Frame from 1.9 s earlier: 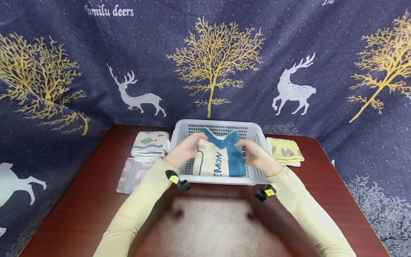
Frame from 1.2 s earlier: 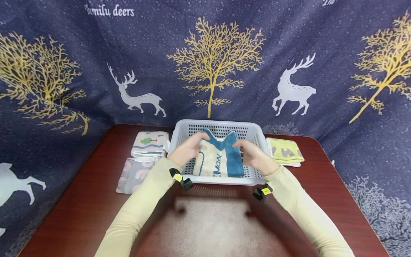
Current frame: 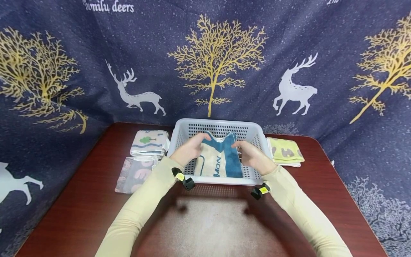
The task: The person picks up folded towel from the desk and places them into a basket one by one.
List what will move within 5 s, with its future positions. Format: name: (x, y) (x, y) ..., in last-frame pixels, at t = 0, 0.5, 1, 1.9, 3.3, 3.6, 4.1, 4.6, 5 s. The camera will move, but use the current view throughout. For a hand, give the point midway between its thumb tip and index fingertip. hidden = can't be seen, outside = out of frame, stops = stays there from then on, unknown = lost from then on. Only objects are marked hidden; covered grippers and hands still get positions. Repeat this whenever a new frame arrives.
left hand: (210, 140) (209, 140) (209, 139) (204, 138) (205, 140) (207, 143) (217, 158) (214, 158) (210, 150)
right hand: (230, 146) (230, 147) (232, 147) (234, 145) (240, 143) (238, 146) (228, 166) (229, 158) (238, 150)

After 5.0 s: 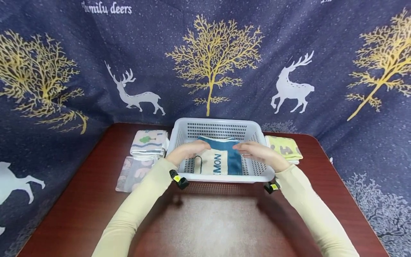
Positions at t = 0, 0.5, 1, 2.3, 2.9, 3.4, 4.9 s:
yellow towel with grey letters: (284, 148) (284, 148) (284, 148) (284, 148) (283, 149) (283, 149) (280, 155)
left hand: (209, 149) (207, 146) (200, 153) (194, 174) stops
right hand: (236, 148) (266, 139) (280, 142) (283, 149) (280, 144) (275, 141) (272, 148)

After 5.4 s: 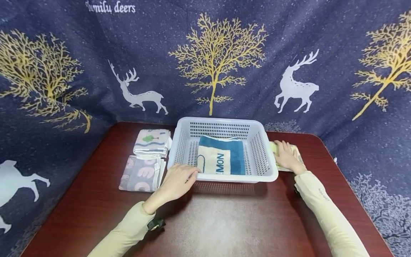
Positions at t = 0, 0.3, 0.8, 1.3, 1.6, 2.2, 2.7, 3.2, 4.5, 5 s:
yellow towel with grey letters: (284, 156) (284, 157) (284, 164) (284, 171) (284, 173) (284, 174) (284, 178) (283, 182) (281, 190) (280, 193)
right hand: (273, 147) (272, 148) (275, 154) (276, 160) (274, 160) (276, 164) (276, 169) (275, 174) (269, 181) (267, 188)

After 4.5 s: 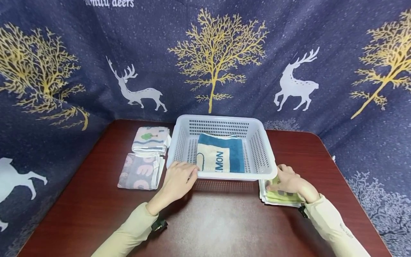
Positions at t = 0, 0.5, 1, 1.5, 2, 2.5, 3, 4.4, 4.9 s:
yellow towel with grey letters: (280, 188) (279, 191) (279, 195) (279, 200) (274, 210) (274, 211) (272, 211) (236, 212) (230, 210)
right hand: (268, 179) (267, 186) (268, 189) (267, 193) (260, 203) (272, 199) (275, 201) (246, 200) (245, 200)

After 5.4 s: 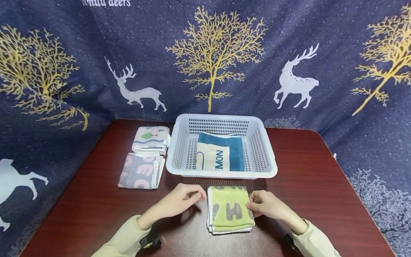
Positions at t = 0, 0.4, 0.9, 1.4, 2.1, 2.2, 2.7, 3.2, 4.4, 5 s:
left hand: (201, 197) (198, 201) (201, 200) (204, 205) (208, 210) (209, 210) (213, 208) (214, 208) (211, 203) (210, 202)
right hand: (247, 207) (247, 208) (243, 205) (240, 201) (237, 199) (239, 197) (239, 197) (237, 198) (235, 203) (236, 205)

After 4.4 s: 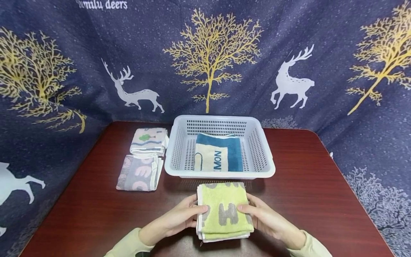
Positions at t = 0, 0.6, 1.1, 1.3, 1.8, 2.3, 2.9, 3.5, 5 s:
yellow towel with grey letters: (225, 212) (225, 213) (224, 213) (224, 212) (224, 212) (222, 210) (221, 207) (221, 205) (218, 198)
left hand: (210, 204) (209, 202) (208, 201) (208, 201) (208, 201) (206, 198) (205, 195) (204, 192) (207, 198)
right hand: (234, 203) (235, 205) (234, 204) (234, 204) (235, 204) (236, 202) (236, 206) (236, 205) (232, 192)

